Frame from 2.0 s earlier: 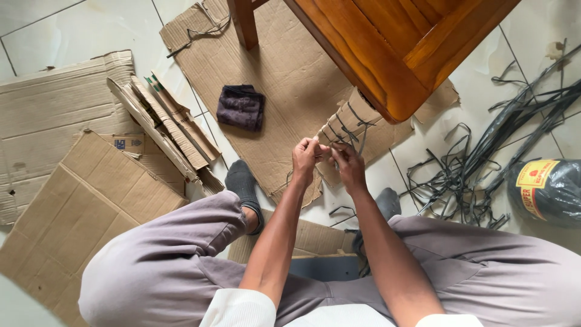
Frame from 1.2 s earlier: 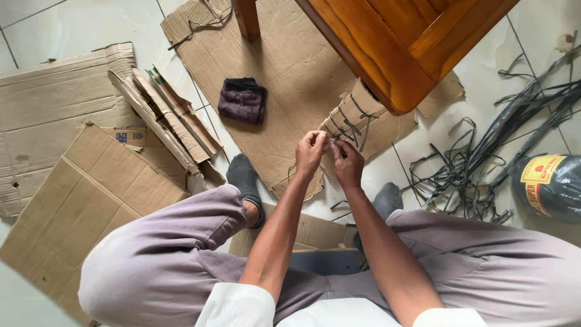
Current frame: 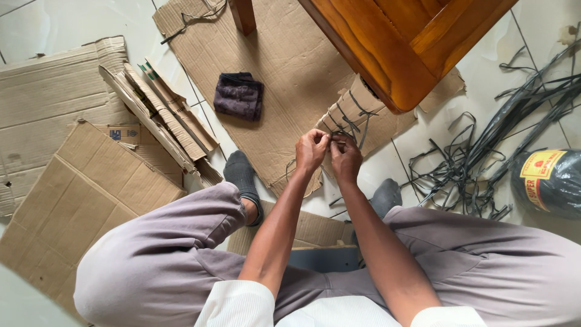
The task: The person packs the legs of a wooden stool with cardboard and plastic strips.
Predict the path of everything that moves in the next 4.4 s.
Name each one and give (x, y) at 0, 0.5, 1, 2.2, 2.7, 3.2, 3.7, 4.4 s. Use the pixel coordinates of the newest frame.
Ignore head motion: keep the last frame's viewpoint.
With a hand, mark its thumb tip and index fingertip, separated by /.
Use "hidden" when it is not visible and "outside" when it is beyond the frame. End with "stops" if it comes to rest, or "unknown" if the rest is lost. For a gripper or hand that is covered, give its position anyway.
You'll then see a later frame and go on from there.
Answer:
dark plastic strip: (332, 137) (332, 138) (328, 136) (333, 133) (330, 138) (331, 137) (339, 136) (338, 125)
left hand: (327, 134)/(326, 137) (326, 134)/(326, 137) (324, 138)/(324, 134) (318, 128)/(316, 125) (322, 130)/(320, 127) (327, 130)/(325, 127) (334, 135)/(333, 132) (361, 165)/(359, 161)
right hand: (332, 142)/(334, 138) (332, 140)/(332, 138) (330, 141)/(329, 137) (341, 141)/(345, 143) (335, 151)/(337, 149) (332, 151)/(337, 152) (341, 155)/(345, 156) (416, 170)/(421, 166)

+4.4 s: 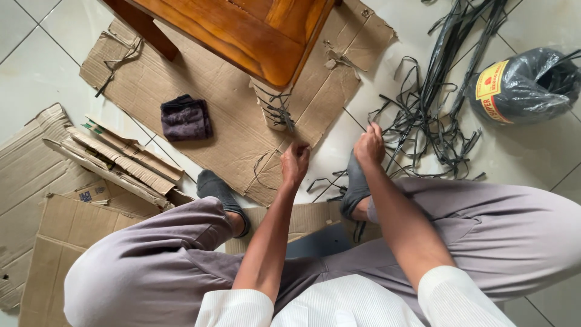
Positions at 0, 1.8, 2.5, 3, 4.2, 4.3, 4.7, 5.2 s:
dark plastic strip: (379, 111) (274, 93) (265, 109) (268, 133) (273, 148) (274, 149) (277, 147) (273, 139)
left hand: (308, 147)/(306, 145) (259, 98)/(257, 84) (253, 113)/(253, 113) (262, 134)/(264, 135) (268, 141)/(267, 142) (267, 141)/(267, 142) (273, 140)/(275, 141) (273, 142)/(272, 142)
right hand: (364, 134)/(368, 127) (318, 93)/(311, 98) (305, 105)/(304, 102) (293, 129)/(294, 132) (276, 145)/(279, 146) (276, 147)/(279, 148) (275, 148)/(277, 147) (273, 138)/(275, 135)

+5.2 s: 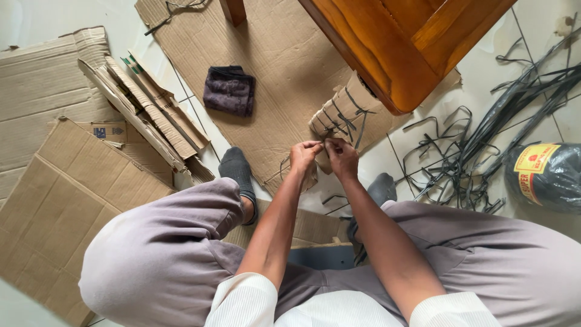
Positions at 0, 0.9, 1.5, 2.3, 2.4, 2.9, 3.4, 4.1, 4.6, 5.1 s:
dark plastic strip: (324, 143) (321, 144) (322, 141) (320, 140) (320, 139) (320, 130) stops
left hand: (322, 145)/(320, 144) (317, 147)/(315, 147) (318, 135)/(320, 136) (317, 142)/(315, 136) (316, 141)/(314, 136) (311, 132)/(308, 132) (310, 128)/(308, 127) (316, 143)/(321, 139) (314, 133)/(315, 135) (320, 132)/(319, 133)
right hand: (328, 143)/(330, 140) (324, 147)/(322, 141) (326, 141)/(326, 138) (324, 144)/(324, 138) (325, 143)/(327, 140) (339, 141)/(339, 135) (341, 137)/(341, 134) (326, 140)/(325, 135) stops

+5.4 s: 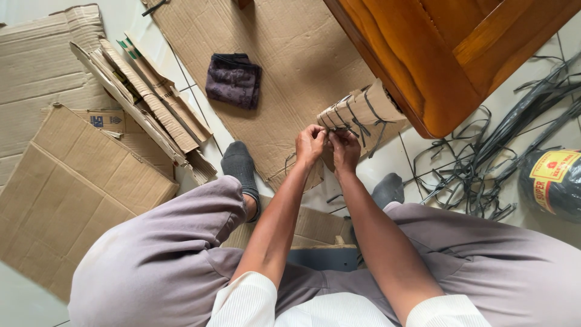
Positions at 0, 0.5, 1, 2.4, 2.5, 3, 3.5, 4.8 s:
left hand: (325, 130)/(323, 130) (324, 131)/(323, 131) (323, 130)/(322, 130) (322, 130)/(321, 128) (320, 129)/(319, 128) (320, 124)/(319, 122) (328, 131)/(329, 133) outside/(260, 2)
right hand: (330, 132)/(333, 131) (329, 135)/(332, 132) (329, 136)/(330, 132) (329, 136)/(332, 132) (329, 136)/(333, 133) (332, 140)/(337, 140) (332, 144)/(335, 145) (427, 104)/(427, 107)

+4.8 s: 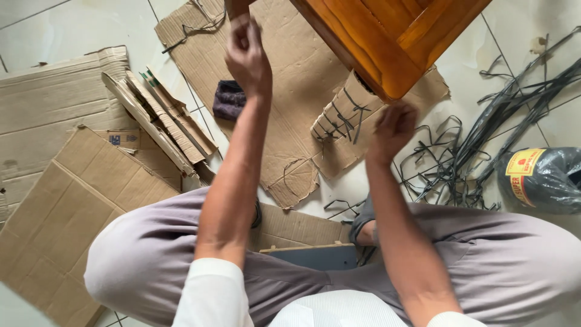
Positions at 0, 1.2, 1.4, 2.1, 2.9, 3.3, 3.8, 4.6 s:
wooden stool: (386, 31) outside outside outside outside outside outside outside
left hand: (253, 25)/(257, 33) outside outside outside outside outside outside outside
right hand: (394, 107)/(394, 109) (411, 37)/(447, 2) (385, 58)/(423, 12) (432, 36)/(439, 19) (413, 30)/(440, 17) outside outside (428, 24)/outside

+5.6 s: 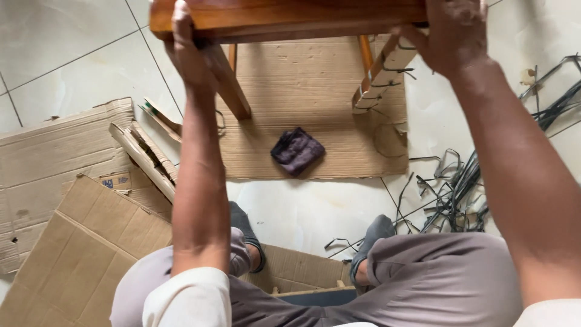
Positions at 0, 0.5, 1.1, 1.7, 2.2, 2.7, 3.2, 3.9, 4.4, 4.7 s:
wooden stool: (300, 23) (348, 32) (356, 58) (336, 56) stops
folded cardboard strip with green print: (167, 124) (167, 124) (167, 124) (167, 124) (233, 212) (204, 196) stops
long folded plain cardboard piece: (143, 161) (143, 161) (143, 161) (143, 161) (143, 161) (140, 165) (132, 161) (137, 143) (239, 160) (265, 145)
short dark plastic strip: hidden (248, 234) (248, 234) (248, 234) (248, 234) (248, 234) (233, 195) (252, 186) (265, 216) (265, 216)
left hand: (178, 17)/(185, 8) (272, 79)/(255, 63) (329, 145)/(289, 123) (284, 180)/(277, 177) (212, 199)/(205, 199) (190, 207)/(174, 213) (154, 200)/(149, 200) (141, 191)/(146, 192) (216, 154)/(213, 164) (238, 152)/(241, 142)
right hand: (408, 35)/outside (485, 20)/(508, 12) (491, 19)/(496, 26) (311, 212)/(315, 210) (281, 219)/(283, 217) (259, 217)/(259, 206) (270, 218)/(271, 211) (268, 212)/(267, 205) (244, 182)/(262, 141) (253, 177)/(259, 159)

